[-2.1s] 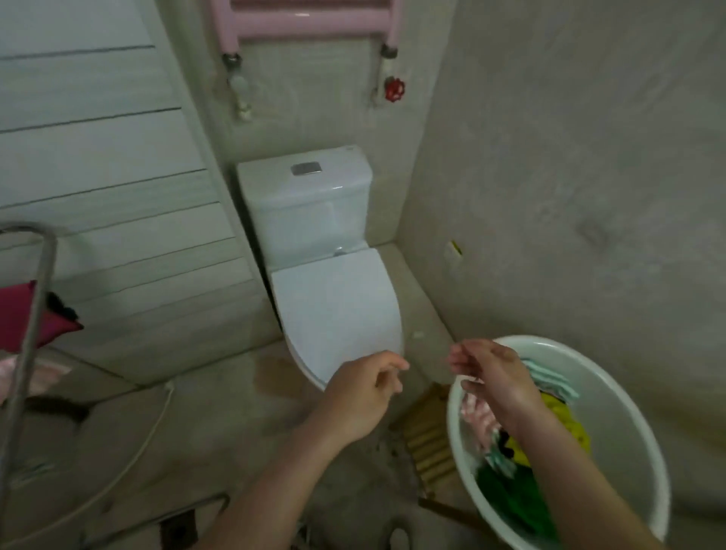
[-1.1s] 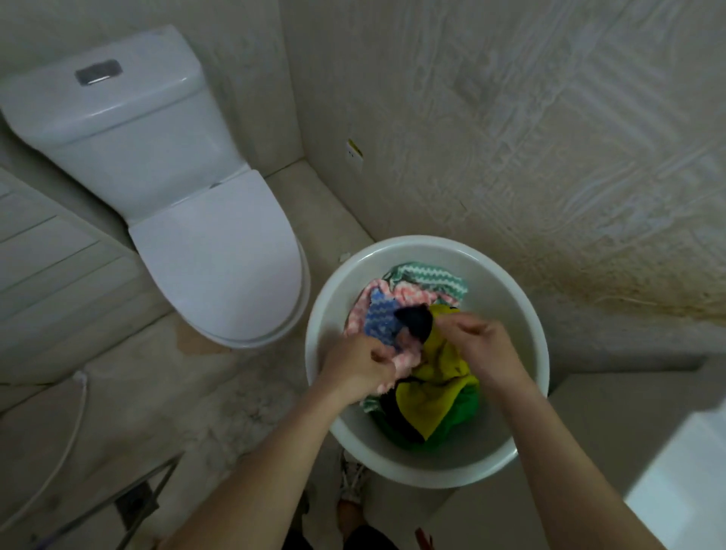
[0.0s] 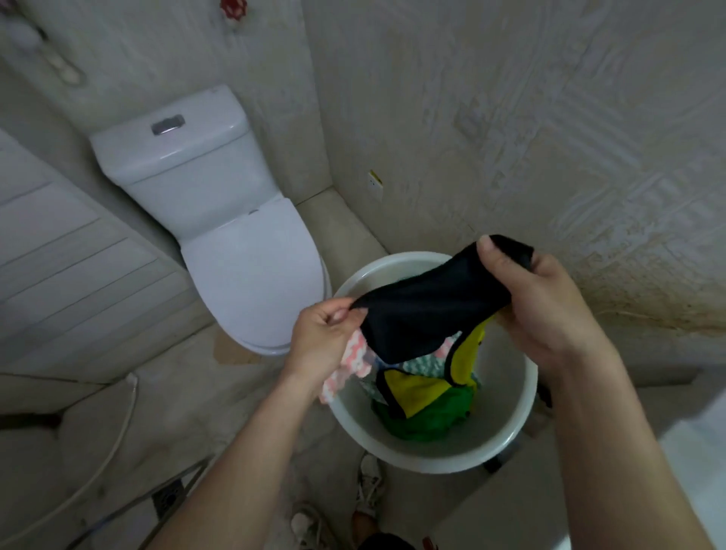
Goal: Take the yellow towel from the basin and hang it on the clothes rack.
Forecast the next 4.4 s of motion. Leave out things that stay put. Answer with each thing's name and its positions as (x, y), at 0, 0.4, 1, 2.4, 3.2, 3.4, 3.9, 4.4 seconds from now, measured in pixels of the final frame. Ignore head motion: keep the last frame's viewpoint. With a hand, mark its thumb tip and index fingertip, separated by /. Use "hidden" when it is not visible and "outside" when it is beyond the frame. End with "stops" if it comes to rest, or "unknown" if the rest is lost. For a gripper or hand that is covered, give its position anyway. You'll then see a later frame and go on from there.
yellow towel with black trim: (437, 318) (367, 405) hidden hidden hidden hidden hidden hidden
pink zigzag towel: (349, 363) (306, 419) outside hidden hidden hidden hidden hidden
left hand: (364, 309)/(367, 308) (300, 352)/(316, 341) outside unknown
right hand: (477, 238)/(461, 268) (395, 274)/(373, 244) outside unknown

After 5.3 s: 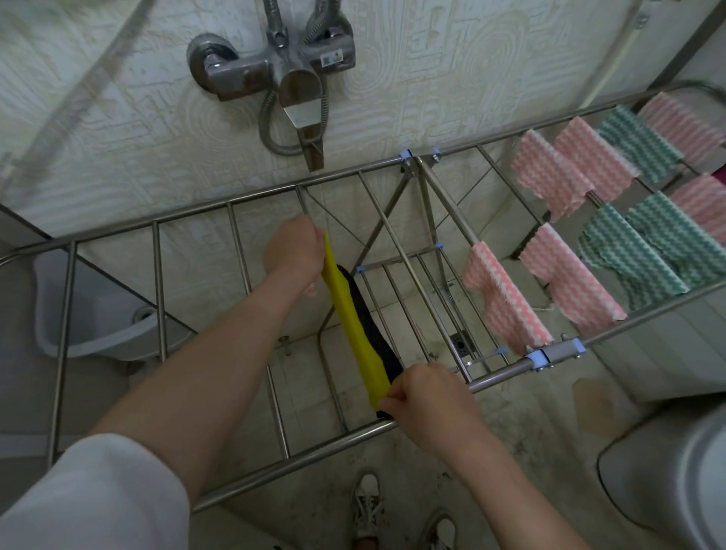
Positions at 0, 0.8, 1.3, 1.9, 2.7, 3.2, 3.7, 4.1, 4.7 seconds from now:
yellow towel with black trim: (361, 329) (358, 338) (354, 325) (354, 337) (321, 332) stops
pink zigzag towel: (310, 290) (319, 308) (298, 306) (321, 345) (336, 379) (316, 363) (274, 361) (272, 410) (251, 382)
left hand: (316, 222)/(311, 233) (332, 259)/(325, 273) (326, 244)/(318, 253) (355, 298)/(350, 293) (326, 319)/(335, 309) (298, 279)/(313, 258) (205, 304)/(230, 297) (212, 356)/(223, 345) (234, 388)/(208, 325)
right hand: (372, 395)/(389, 410) (391, 385)/(394, 397) (369, 401)/(383, 408) (378, 390)/(374, 389) (341, 343)/(324, 351) (353, 307)/(332, 308) (351, 351)/(341, 359) (308, 337)/(306, 344) (277, 341)/(288, 304)

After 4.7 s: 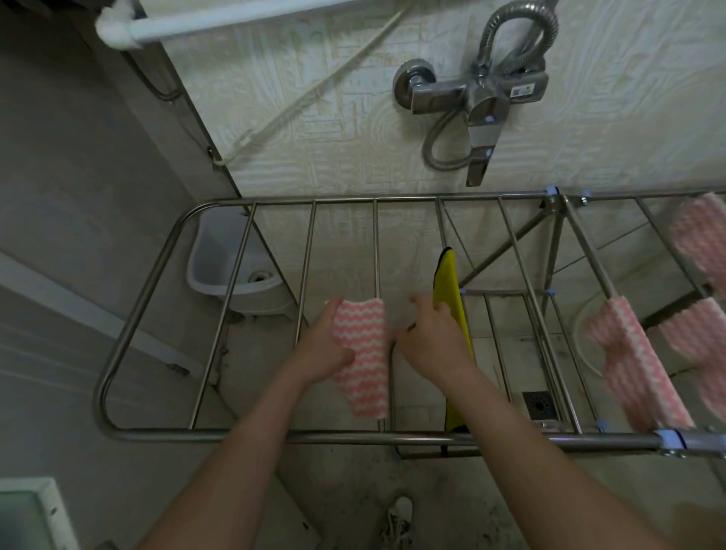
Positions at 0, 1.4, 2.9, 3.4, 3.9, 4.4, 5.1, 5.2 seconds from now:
pink zigzag towel: (363, 354) (374, 366) hidden hidden hidden hidden hidden hidden
left hand: (350, 354)/(341, 295) (395, 370)/(383, 308) outside outside outside unknown
right hand: (395, 326)/(410, 298) (464, 372)/(477, 328) outside outside outside unknown

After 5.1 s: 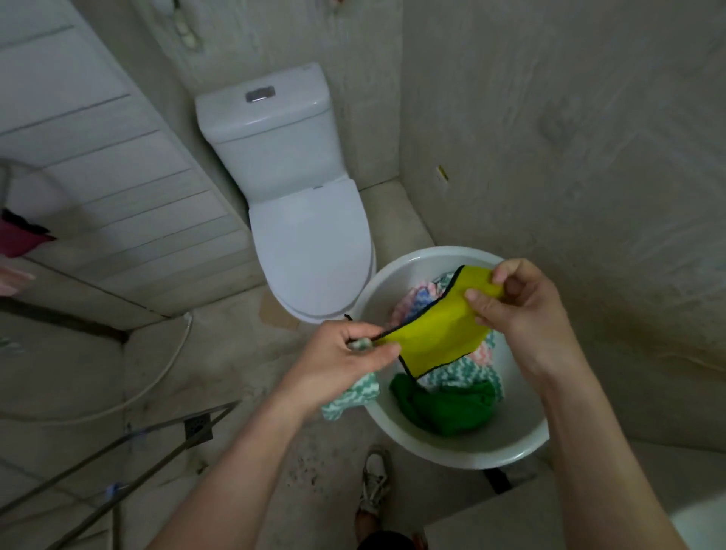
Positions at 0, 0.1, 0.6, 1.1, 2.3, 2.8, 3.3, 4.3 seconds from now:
yellow towel with black trim: (442, 327) (427, 330) (165, 512) outside outside outside outside outside
green zigzag towel: (352, 394) (329, 412) outside outside outside outside outside outside
left hand: (397, 346)/(404, 343) (386, 366)/(379, 368) (152, 454)/(138, 481) outside outside outside outside outside
right hand: (466, 294)/(491, 287) (443, 307)/(452, 272) (244, 380)/(253, 367) outside outside outside outside outside

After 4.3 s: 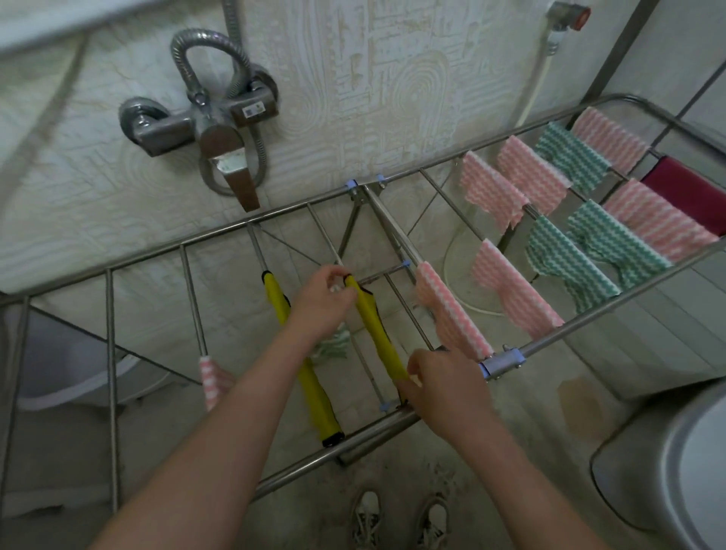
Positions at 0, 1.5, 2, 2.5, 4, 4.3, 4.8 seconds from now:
pink zigzag towel: (216, 383) (216, 383) (216, 383) (216, 383) (206, 446) (206, 444) (204, 432)
green zigzag towel: (332, 340) outside outside (65, 472) (73, 495) (78, 491) (51, 541)
left hand: (355, 283)/(352, 272) (78, 432)/(65, 429) outside (49, 426)/(42, 403) (133, 502)/(100, 408) (134, 505)/(101, 410) (144, 375)/(160, 378)
right hand: (396, 371)/(409, 370) (63, 428)/(58, 403) (42, 444)/(50, 449) (145, 401)/(159, 392) (197, 404)/(204, 380) (201, 408)/(199, 395) (234, 376)/(223, 375)

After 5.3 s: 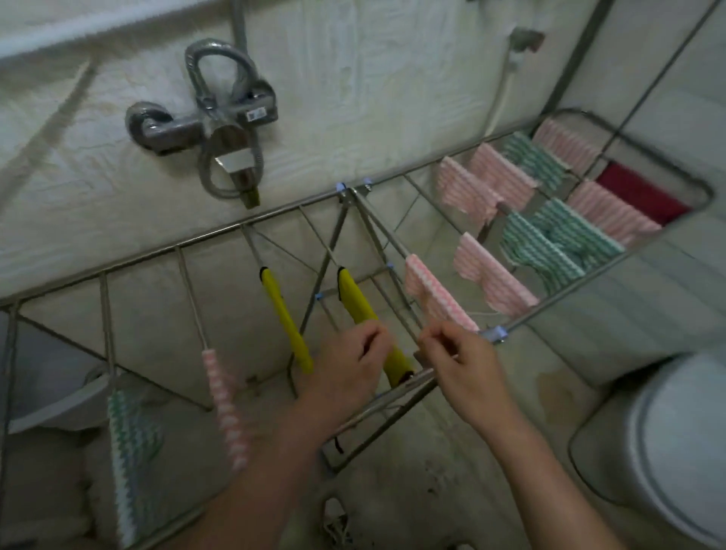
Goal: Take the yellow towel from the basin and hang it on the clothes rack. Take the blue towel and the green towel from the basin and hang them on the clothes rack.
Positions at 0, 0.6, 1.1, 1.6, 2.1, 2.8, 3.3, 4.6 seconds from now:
blue zigzag towel: hidden outside outside outside outside outside outside (654, 443)
left hand: (385, 333)/(389, 351) outside outside outside outside outside outside outside
right hand: (423, 337)/(418, 352) outside outside outside outside outside outside outside

